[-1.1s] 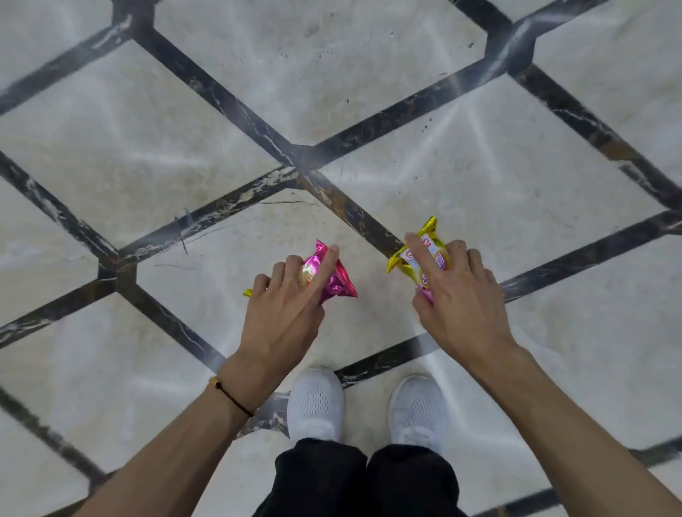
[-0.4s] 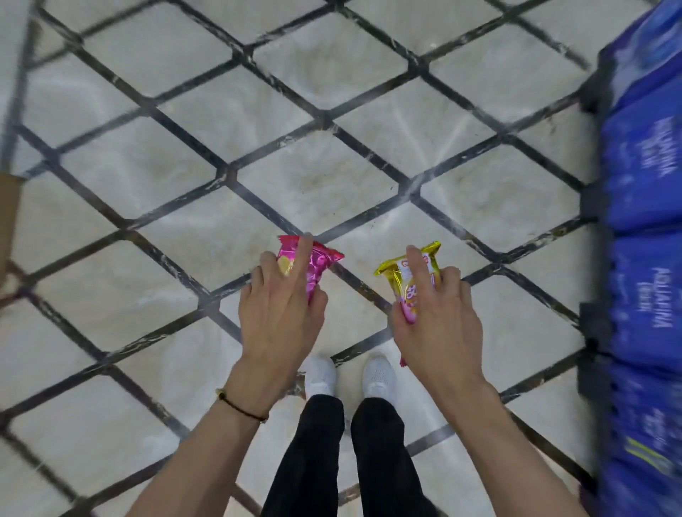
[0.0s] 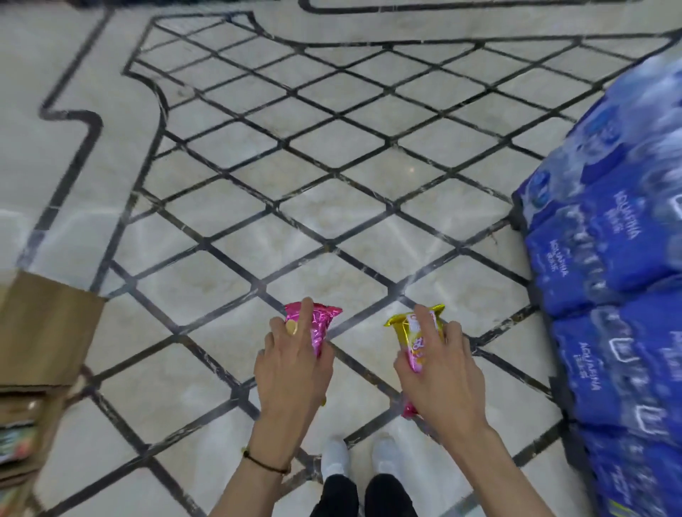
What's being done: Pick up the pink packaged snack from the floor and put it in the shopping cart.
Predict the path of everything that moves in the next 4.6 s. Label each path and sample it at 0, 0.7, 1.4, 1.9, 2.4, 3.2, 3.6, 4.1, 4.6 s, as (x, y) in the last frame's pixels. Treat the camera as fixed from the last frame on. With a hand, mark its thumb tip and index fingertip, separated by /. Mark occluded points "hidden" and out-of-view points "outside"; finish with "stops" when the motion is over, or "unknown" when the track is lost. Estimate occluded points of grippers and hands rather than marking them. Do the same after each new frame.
pink and gold snack packet: (306, 348) (333, 325) outside hidden hidden hidden hidden hidden hidden
pink and gold snack packet: (421, 356) (541, 370) outside hidden hidden hidden hidden hidden hidden
left hand: (326, 342)/(306, 301) (358, 324)/(334, 256) outside unknown
right hand: (401, 354)/(417, 309) (505, 353)/(556, 295) unknown

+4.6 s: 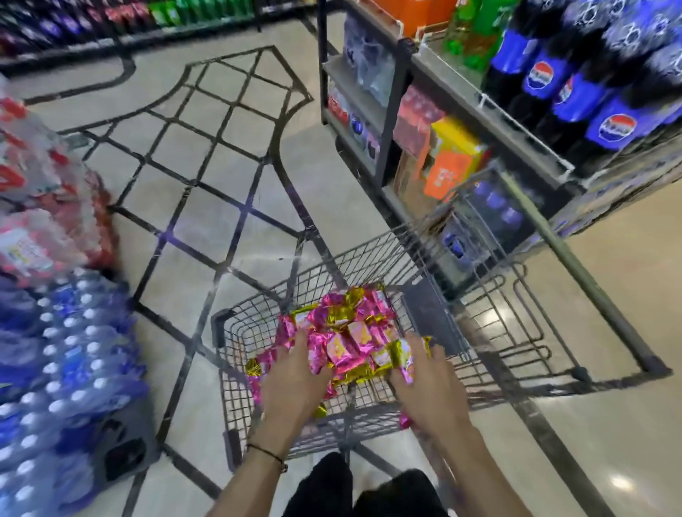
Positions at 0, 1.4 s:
pink and gold snack packet: (309, 368) (322, 344)
pink and gold snack packet: (413, 376) (368, 332)
left hand: (330, 362)/(303, 323) (335, 338)/(310, 331)
right hand: (393, 369)/(408, 332) (353, 332)/(360, 311)

